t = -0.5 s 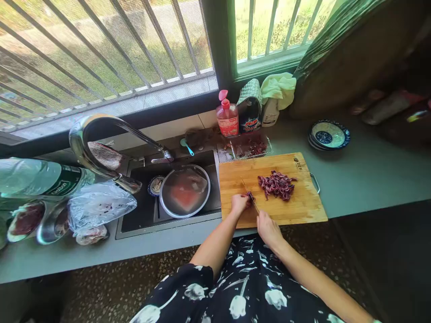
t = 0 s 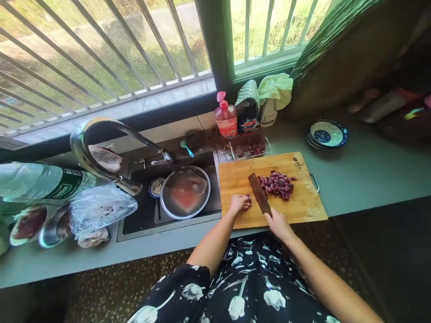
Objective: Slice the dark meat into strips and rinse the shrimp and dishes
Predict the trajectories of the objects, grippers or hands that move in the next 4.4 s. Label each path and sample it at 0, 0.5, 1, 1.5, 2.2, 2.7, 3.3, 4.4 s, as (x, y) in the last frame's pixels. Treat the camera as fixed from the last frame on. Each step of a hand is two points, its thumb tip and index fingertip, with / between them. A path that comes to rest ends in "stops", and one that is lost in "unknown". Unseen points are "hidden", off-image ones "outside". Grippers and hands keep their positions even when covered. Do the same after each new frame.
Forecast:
cleaver: (260, 196) (269, 192) (269, 186) (281, 178) (283, 185) (282, 187) (280, 187) (262, 190)
piece of dark meat: (247, 203) (259, 192) hidden hidden hidden hidden hidden hidden
left hand: (252, 196)/(249, 200) (250, 192)/(251, 191) (241, 156)/(241, 157) (267, 197)/(264, 196) (267, 192)/(265, 195) (266, 197)/(265, 199) (268, 197)/(266, 198) (251, 193)/(254, 191)
right hand: (266, 214)/(267, 215) (274, 213)/(275, 215) (276, 204)/(276, 207) (288, 197)/(288, 200) (290, 205)/(290, 208) (290, 208)/(290, 211) (287, 208)/(287, 211) (268, 209)/(270, 211)

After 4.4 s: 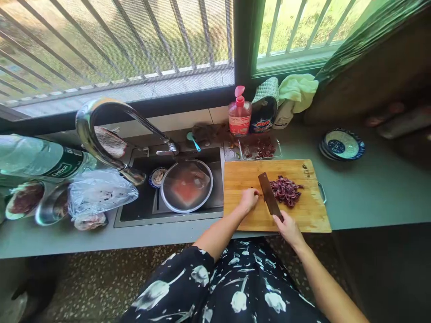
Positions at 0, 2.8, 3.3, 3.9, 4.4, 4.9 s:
right hand: (275, 216)/(275, 218) (268, 213)/(270, 212) (271, 212)/(271, 213) (276, 211)/(273, 210) (283, 213)/(278, 212) (276, 214)/(273, 214)

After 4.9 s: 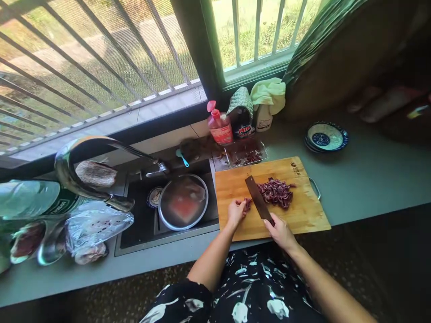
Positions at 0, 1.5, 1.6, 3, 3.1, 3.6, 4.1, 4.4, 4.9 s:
cleaver: (259, 199) (249, 205) (251, 207) (249, 208) (248, 203) (255, 204) (260, 207) (262, 207) (253, 211)
right hand: (267, 221)/(265, 220) (257, 227)/(258, 229) (257, 227)/(258, 229) (258, 229)/(259, 231) (257, 225)/(258, 227) (262, 225)/(263, 227) (266, 228)/(268, 233) (268, 230)/(270, 234) (261, 234)/(263, 238)

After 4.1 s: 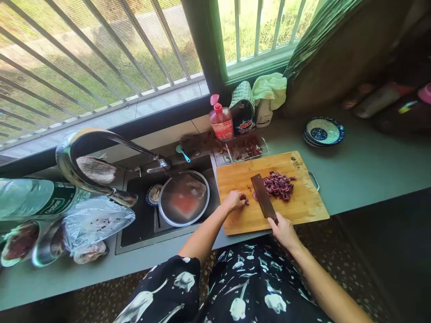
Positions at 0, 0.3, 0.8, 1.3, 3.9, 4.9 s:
cleaver: (263, 198) (265, 199) (256, 203) (252, 204) (264, 191) (263, 191)
left hand: (245, 201)/(246, 201) (244, 201)/(246, 202) (244, 202)/(247, 203) (242, 202)/(244, 203) (257, 152)/(259, 150) (251, 144)/(249, 145)
right hand: (270, 218)/(272, 223) (272, 220)/(274, 224) (265, 224)/(267, 227) (259, 224)/(261, 227) (270, 208)/(268, 209) (273, 209)/(270, 209)

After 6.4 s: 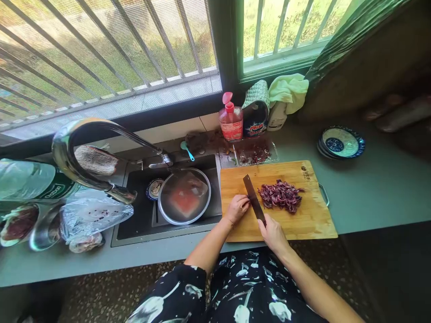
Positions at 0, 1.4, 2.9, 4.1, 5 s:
cleaver: (254, 198) (255, 201) (265, 203) (269, 200) (280, 201)
left hand: (248, 203)/(251, 201) (245, 203)/(247, 198) (251, 200)/(252, 197) (191, 200)/(192, 199) (264, 152)/(263, 153)
right hand: (260, 220)/(261, 222) (262, 221)/(262, 223) (271, 226)/(272, 230) (275, 222)/(276, 225) (288, 224)/(285, 223)

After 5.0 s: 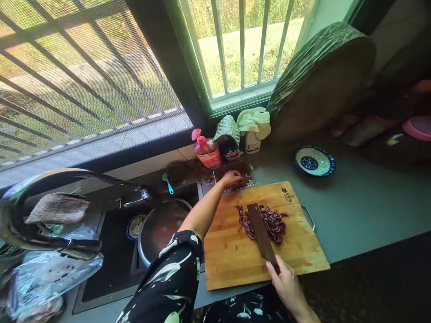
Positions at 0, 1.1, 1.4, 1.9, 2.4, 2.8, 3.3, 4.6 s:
cleaver: (261, 233) (283, 235) (279, 234) (256, 235) (239, 242) (241, 242) (239, 243) (244, 255)
pile of dark meat strips: (268, 223) (257, 222) (260, 228) stops
piece of dark meat: hidden hidden (243, 174) (229, 219) (226, 228) (228, 233) stops
left hand: (242, 178)/(241, 179) (244, 174)/(245, 169) (246, 171)/(243, 171) (229, 217)/(229, 214) (223, 231)/(226, 226) (226, 233)/(227, 232) (231, 239)/(234, 235) (229, 239)/(232, 239)
right hand: (269, 263)/(268, 260) (286, 267)/(287, 269) (283, 267)/(285, 272) (263, 270)/(265, 273) (246, 272)/(249, 275) (249, 275)/(252, 279) (248, 274)/(250, 274) (254, 285)/(258, 290)

